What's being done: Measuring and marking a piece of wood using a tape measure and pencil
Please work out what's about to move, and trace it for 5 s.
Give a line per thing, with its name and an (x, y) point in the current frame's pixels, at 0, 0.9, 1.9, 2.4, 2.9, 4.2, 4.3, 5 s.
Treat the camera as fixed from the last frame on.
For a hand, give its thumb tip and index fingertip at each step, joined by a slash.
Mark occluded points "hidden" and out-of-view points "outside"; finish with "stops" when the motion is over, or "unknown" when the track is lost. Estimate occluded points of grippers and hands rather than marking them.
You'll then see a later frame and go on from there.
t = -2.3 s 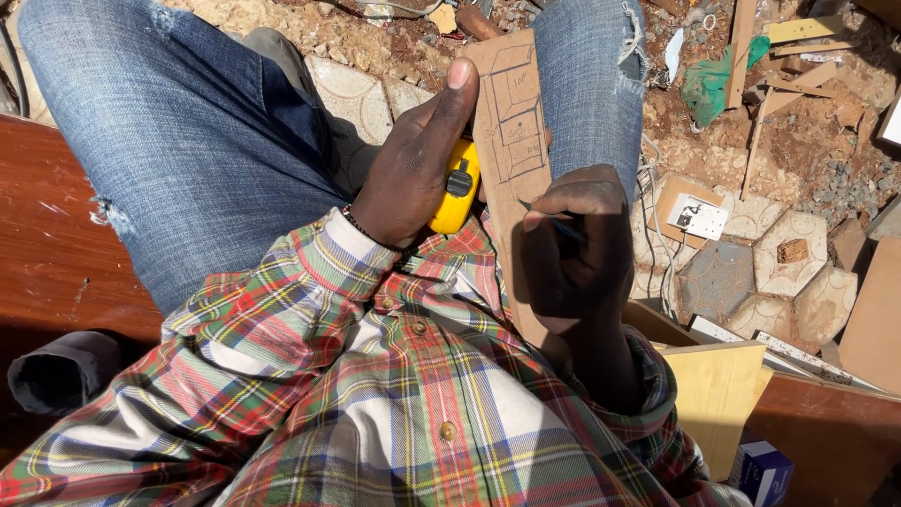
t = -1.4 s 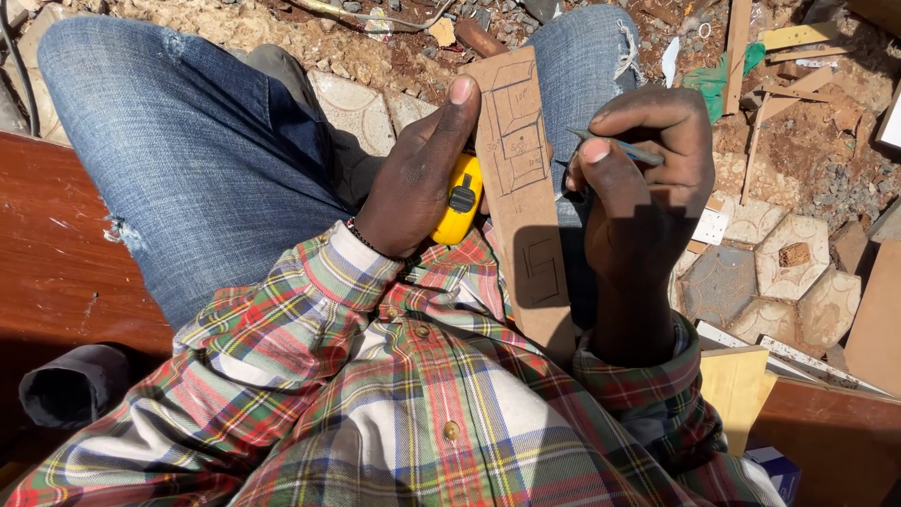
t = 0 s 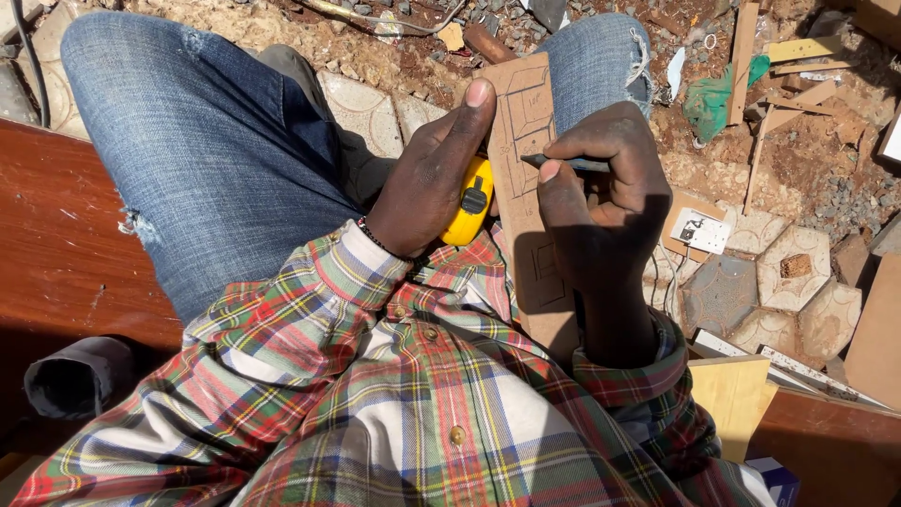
short blue pencil: (567, 163) (561, 110) (583, 233) (572, 229) stops
left hand: (484, 96)/(543, 96) (482, 91)/(542, 86) (484, 96)/(544, 95) (484, 96)/(541, 101) (485, 93)/(541, 122) (485, 92)/(539, 132) (486, 93)/(539, 133) (484, 93)/(535, 140)
right hand: (554, 155)/(555, 157) (547, 109)/(550, 104) (571, 228)/(584, 230) (558, 225)/(563, 217) (557, 223)/(559, 217) stops

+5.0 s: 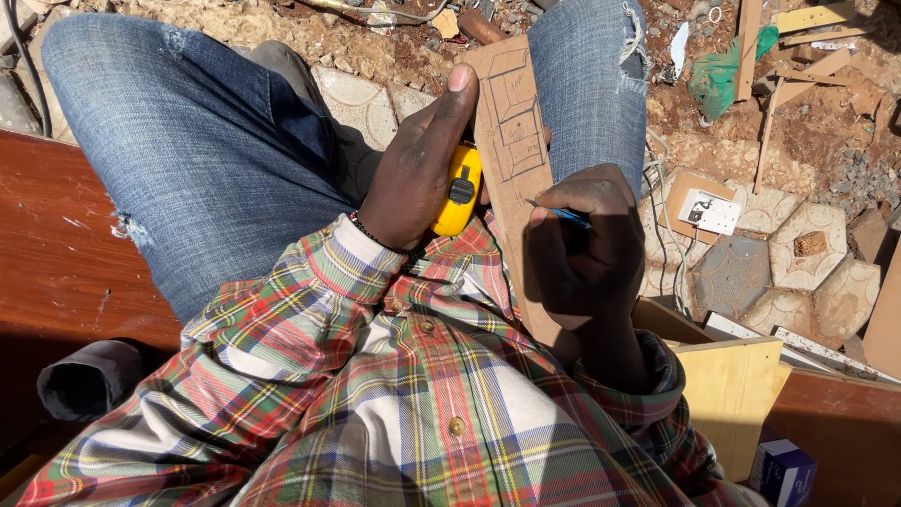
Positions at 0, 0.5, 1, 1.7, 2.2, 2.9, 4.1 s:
left hand: (467, 77)/(524, 125) (469, 139)/(471, 80) (492, 124)/(526, 124) (497, 127)/(533, 107) (492, 126)/(529, 127) (494, 132)/(529, 84) (491, 138)/(521, 88)
right hand: (551, 205)/(547, 205) (564, 208)/(564, 202) stops

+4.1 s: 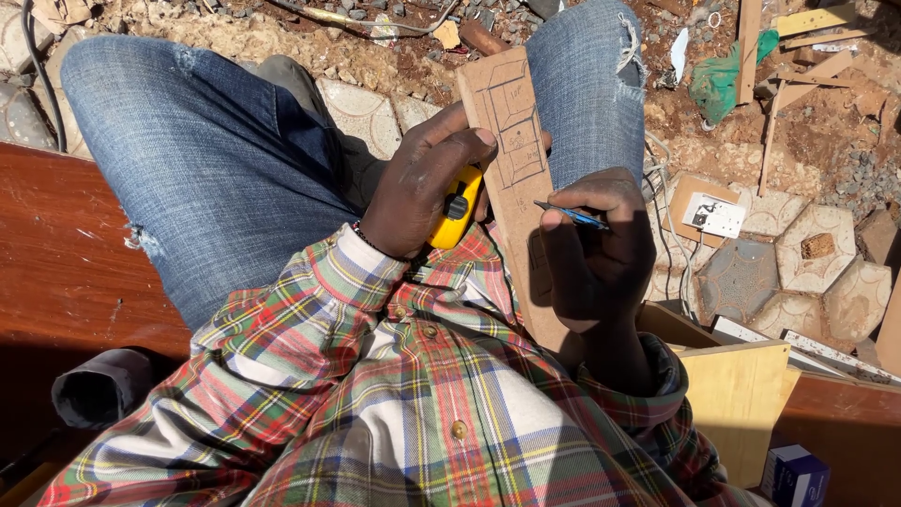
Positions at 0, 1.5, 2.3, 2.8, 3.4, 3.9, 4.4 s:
short blue pencil: (573, 215) (568, 200) (566, 159) (562, 153) (560, 152) (559, 153) (565, 142)
right hand: (556, 210)/(557, 206) (559, 190)/(579, 195) (557, 145)/(575, 144) (556, 143)/(571, 138) (552, 144)/(570, 138) (552, 143)/(569, 140) (565, 131)/(577, 132)

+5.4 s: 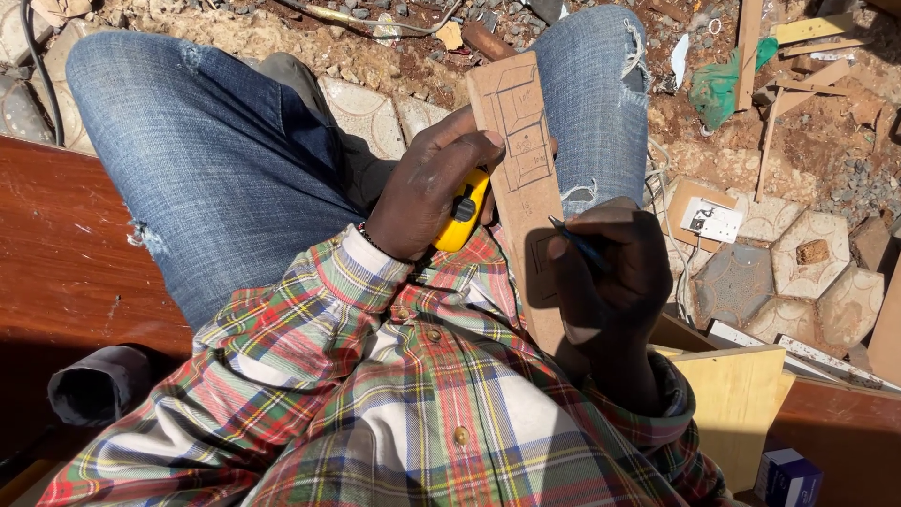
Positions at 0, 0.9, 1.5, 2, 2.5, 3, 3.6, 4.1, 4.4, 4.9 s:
short blue pencil: (579, 245) (572, 233) stops
left hand: (492, 146)/(519, 103) (503, 144)/(536, 125) (501, 147)/(539, 129) (501, 148)/(531, 101) (500, 150)/(523, 99) (498, 150)/(525, 101) (501, 151)/(527, 101) (500, 151)/(525, 100) (500, 146)/(527, 96) (499, 146)/(528, 152)
right hand: (562, 236)/(584, 232) (557, 227)/(559, 221) (564, 221)/(564, 219) (565, 217)/(557, 214) (562, 218)/(558, 217) (563, 222)/(562, 218) (561, 221)/(563, 217) (563, 220)/(562, 217) (563, 222)/(563, 218) (556, 226)/(567, 223)

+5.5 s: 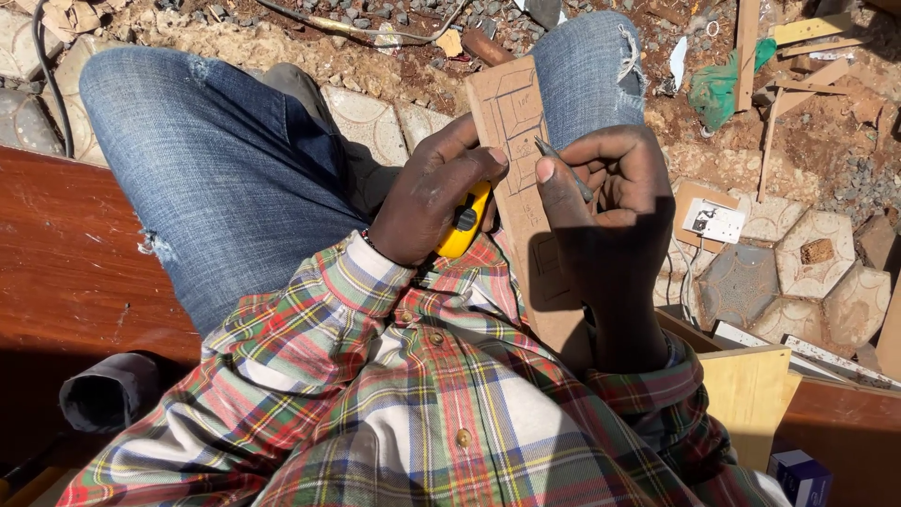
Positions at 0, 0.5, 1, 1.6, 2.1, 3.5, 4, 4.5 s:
short blue pencil: (565, 169) (583, 145) (550, 131) (549, 130) (552, 128) (624, 207) (584, 235) (581, 234)
left hand: (499, 156)/(532, 117) (501, 156)/(532, 124) (500, 156)/(535, 125) (497, 162)/(537, 130) (500, 159)/(538, 125) (500, 158)/(530, 139) (500, 156)/(528, 116) (498, 154)/(525, 116)
right hand: (548, 162)/(572, 162) (573, 128)/(582, 117) (525, 130)/(534, 125) (526, 128)/(532, 127) (531, 127)/(536, 118) (599, 198)/(641, 182) (568, 233)/(564, 223) (562, 236)/(556, 231)

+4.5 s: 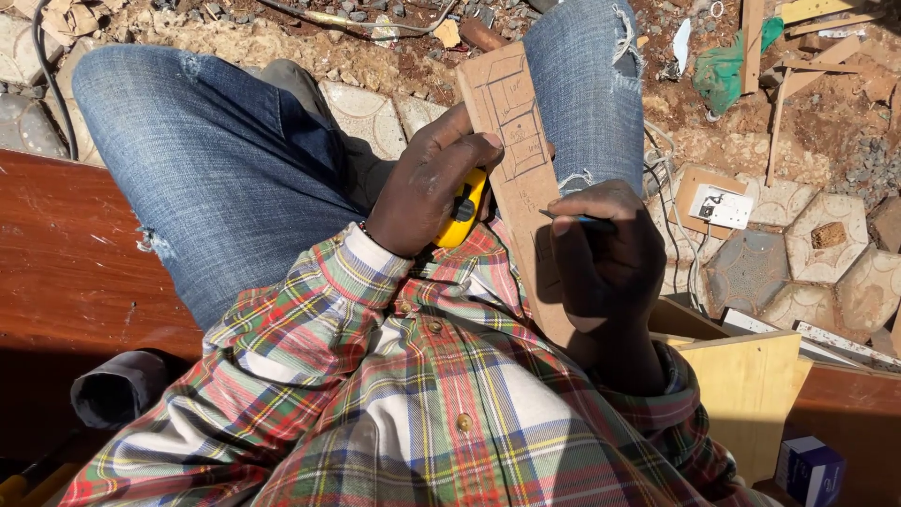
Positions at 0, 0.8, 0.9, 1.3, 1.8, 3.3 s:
left hand: (492, 140)/(520, 101) (492, 144)/(520, 99) (492, 147)/(516, 96) (491, 146)/(515, 93) (490, 151)/(517, 98) (507, 158)/(536, 121)
right hand: (559, 222)/(554, 217) (556, 218)/(554, 219) (558, 220)/(556, 220) (558, 223)/(554, 223) (558, 224)/(554, 223) (586, 210)/(570, 197)

